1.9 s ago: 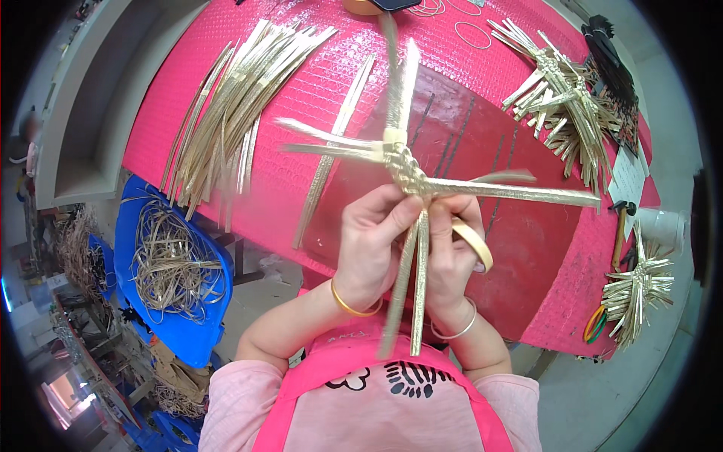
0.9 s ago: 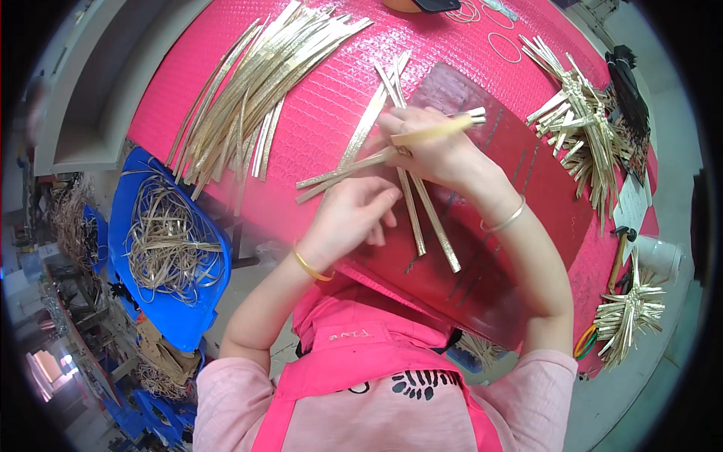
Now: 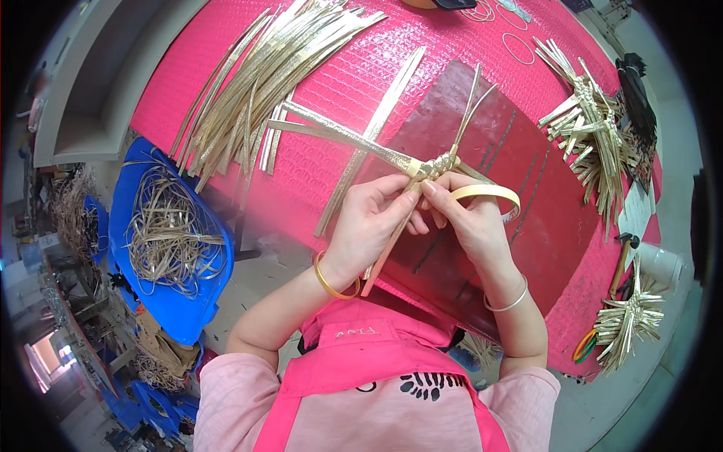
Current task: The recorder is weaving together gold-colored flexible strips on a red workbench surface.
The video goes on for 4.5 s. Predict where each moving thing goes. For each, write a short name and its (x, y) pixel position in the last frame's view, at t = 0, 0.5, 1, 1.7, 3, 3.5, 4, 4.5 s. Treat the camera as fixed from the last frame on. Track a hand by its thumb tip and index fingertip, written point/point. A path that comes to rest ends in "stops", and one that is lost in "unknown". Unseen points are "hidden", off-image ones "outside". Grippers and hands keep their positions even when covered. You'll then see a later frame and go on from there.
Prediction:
woven gold strip piece: (435, 167) (456, 178) (448, 203) (457, 188) (502, 204) (488, 211) (479, 192) (467, 199)
roll of yellowish tape: (487, 201) (491, 234) (492, 253) (505, 241) (528, 217) stops
left hand: (417, 193)/(430, 192) (415, 184)/(433, 187) (436, 215)/(441, 195) (434, 221)/(439, 200) (464, 227)/(461, 254) (461, 241)/(455, 230) (451, 226)/(457, 215) (460, 233)/(459, 241)
right hand: (428, 185)/(429, 204) (448, 206)/(443, 206) (448, 218)/(456, 208) (443, 216)/(458, 211) (494, 217)/(484, 211) (474, 238)/(469, 215) (486, 199)/(469, 205) (470, 213)/(457, 213)

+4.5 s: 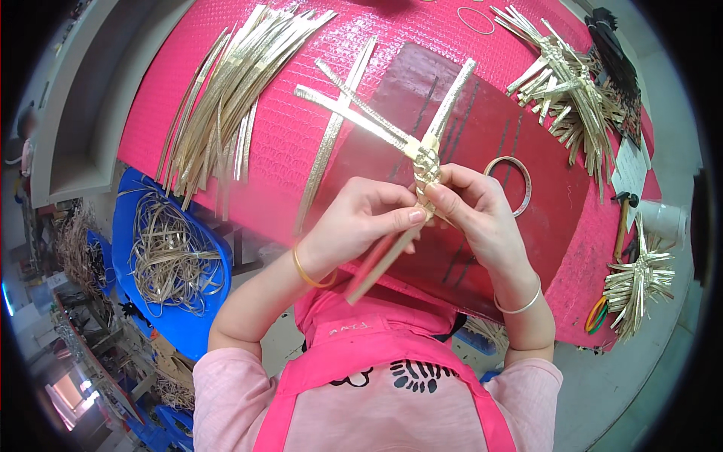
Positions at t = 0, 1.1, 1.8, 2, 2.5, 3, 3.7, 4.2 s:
woven gold strip piece: (426, 175) (560, 72) hidden hidden hidden hidden hidden hidden
pair of gold strips: (333, 127) (334, 116) (376, 129) (398, 135) (365, 135) (373, 144) (353, 141) (357, 126)
pair of gold strips: hidden hidden hidden (244, 71) (328, 101) (343, 128) (345, 139) (349, 126)
left hand: (426, 212)/(429, 220) (339, 112)/(321, 109) (316, 91)/(312, 81) (257, 70)/(254, 68) (325, 65)/(334, 51) (330, 121)/(334, 107) (342, 152)/(349, 138) (343, 140)/(333, 123)
right hand: (432, 189)/(421, 192) (538, 98)/(530, 90) (381, 116)/(377, 126) (398, 142)/(395, 149) (363, 149)/(349, 131) (379, 163)/(365, 155) (371, 146)/(374, 128) (386, 134)/(388, 121)

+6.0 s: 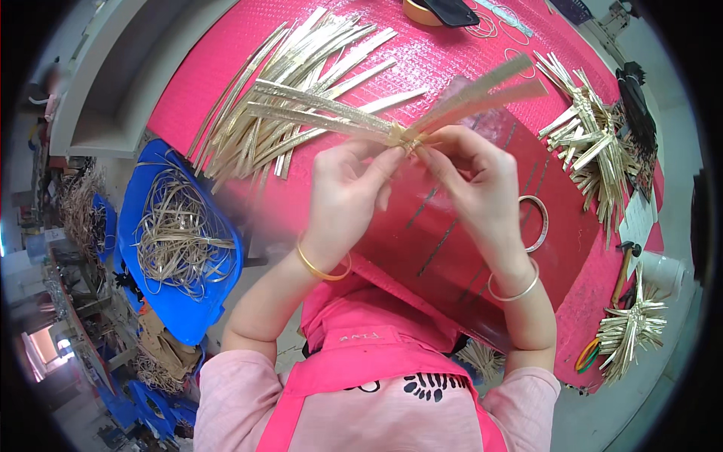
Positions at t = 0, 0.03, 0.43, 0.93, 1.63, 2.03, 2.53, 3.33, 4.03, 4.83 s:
pair of gold strips: (411, 138) (413, 139) (427, 154) (429, 151) (428, 144) (437, 152) (428, 140) (430, 148) (444, 157) (433, 151)
pair of gold strips: (399, 137) (402, 136) (414, 151) (418, 148) (419, 143) (430, 150) (421, 137) (424, 146) (438, 154) (429, 149)
left hand: (402, 156)/(407, 149) (400, 157)/(403, 152) (414, 162)/(418, 163) (401, 165)/(405, 143) (422, 161)/(431, 155) (420, 161)/(427, 143) (414, 154)/(425, 152) (420, 169)/(426, 166) (431, 178)/(434, 170) (429, 176)/(428, 168)
right hand: (429, 156)/(428, 142) (429, 158)/(428, 143) (430, 185)/(430, 175) (433, 166)/(444, 165) (429, 167)/(438, 170) (443, 169)/(426, 168) (427, 168)/(424, 163) (444, 182)/(434, 177) (448, 179)/(453, 177) (442, 176)/(462, 156)

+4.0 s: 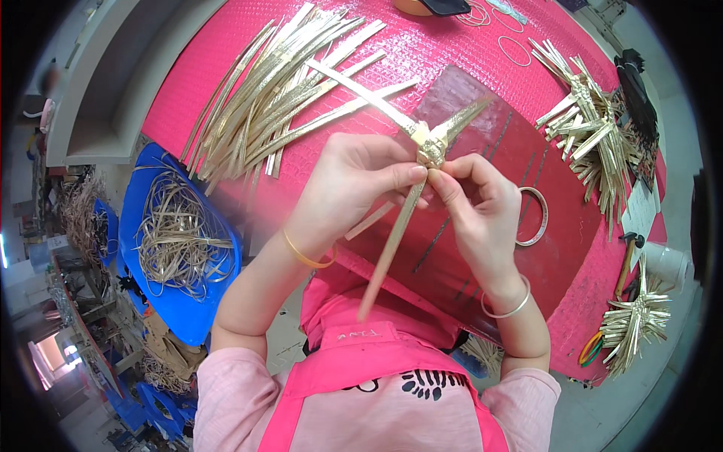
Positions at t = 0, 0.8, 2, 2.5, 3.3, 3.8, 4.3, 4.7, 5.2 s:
pair of gold strips: (433, 150) (422, 145) (422, 152) (432, 147) (414, 157) (415, 155) (436, 193) (433, 171) (437, 178)
pair of gold strips: (427, 148) (418, 143) (418, 149) (429, 145) (410, 154) (412, 153) (434, 190) (431, 169) (435, 176)
left hand: (420, 173)/(424, 165) (417, 171)/(417, 162) (415, 173)/(424, 153) (407, 160)/(413, 147) (418, 182)/(419, 172) (412, 183)/(416, 172) (421, 210)/(427, 217) (426, 201)/(429, 205) (428, 201)/(432, 205)
right hand: (438, 173)/(443, 171) (432, 170)/(452, 149) (430, 172)/(440, 171) (442, 170)/(446, 159) (424, 181)/(426, 178) (425, 177)/(427, 174) (446, 188)/(421, 198) (447, 174)/(431, 182) (506, 198)/(522, 210)

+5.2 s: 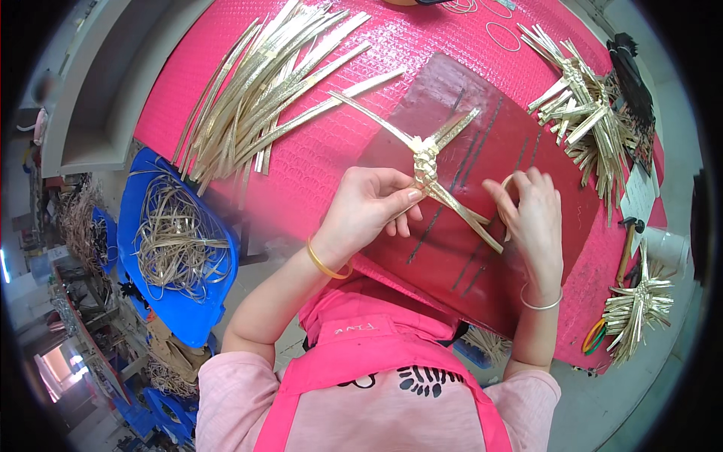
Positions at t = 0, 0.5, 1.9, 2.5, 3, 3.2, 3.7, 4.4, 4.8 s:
roll of yellowish tape: (520, 201) (515, 205) (594, 248) (507, 232) (498, 237) (498, 243) (494, 241) (477, 253) (478, 250)
pair of gold strips: (426, 165) (471, 206) (424, 155) (442, 157) (465, 183) (463, 196) (432, 207) (396, 170) (401, 171)
pair of gold strips: (424, 163) (468, 203) (422, 153) (439, 155) (463, 183) (460, 196) (428, 207) (393, 168) (398, 169)
left hand: (417, 189)/(422, 193) (457, 228)/(466, 230) (418, 187)/(426, 186) (435, 191)/(447, 183) (443, 198)/(441, 165) (435, 221)/(445, 186) (417, 198)/(437, 185) (401, 212)/(399, 196) (410, 213)/(410, 203)
right hand: (500, 184)/(517, 195) (523, 197)/(524, 176) (541, 208)/(539, 211) (447, 190)/(446, 194) (458, 209)/(447, 198) (440, 213)/(440, 198) (439, 213)/(433, 202) (420, 213)/(428, 202) (421, 204)/(430, 208)

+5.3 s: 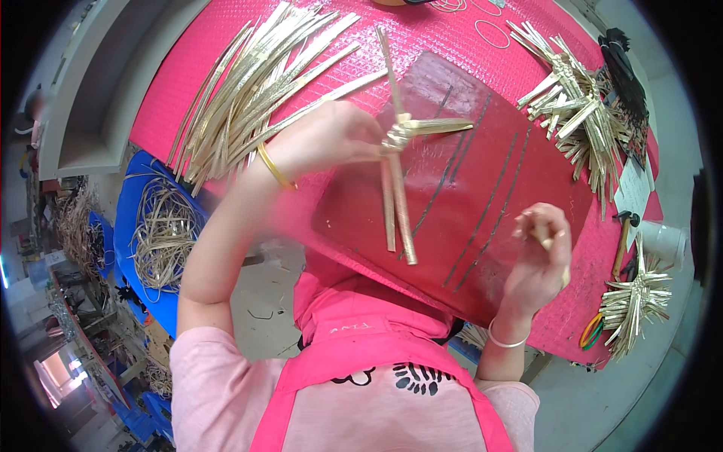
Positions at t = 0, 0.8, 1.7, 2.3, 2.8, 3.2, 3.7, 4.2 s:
roll of yellowish tape: (554, 253) (433, 124) (459, 207) (459, 217) (459, 237) (464, 232) (482, 228) (514, 182)
pair of gold strips: (396, 137) (392, 140) (406, 163) (443, 176) (394, 185) (411, 179) (430, 165) (474, 152)
pair of gold strips: (395, 136) (389, 140) (403, 165) (439, 177) (390, 183) (409, 181) (427, 166) (472, 154)
left hand: (370, 148)/(375, 137) (373, 175)/(373, 177) (386, 191)/(400, 183) (406, 202)/(416, 182) (388, 200)/(402, 189) (392, 223)/(403, 200) (407, 194)/(421, 185) (453, 183)/(461, 165)
right hand: (568, 239)/(535, 212) (379, 139)/(384, 125) (394, 183)/(400, 196) (425, 203)/(422, 178) (415, 214)/(418, 206) (403, 209)/(416, 203) (449, 192)/(451, 206) (500, 231)/(515, 199)

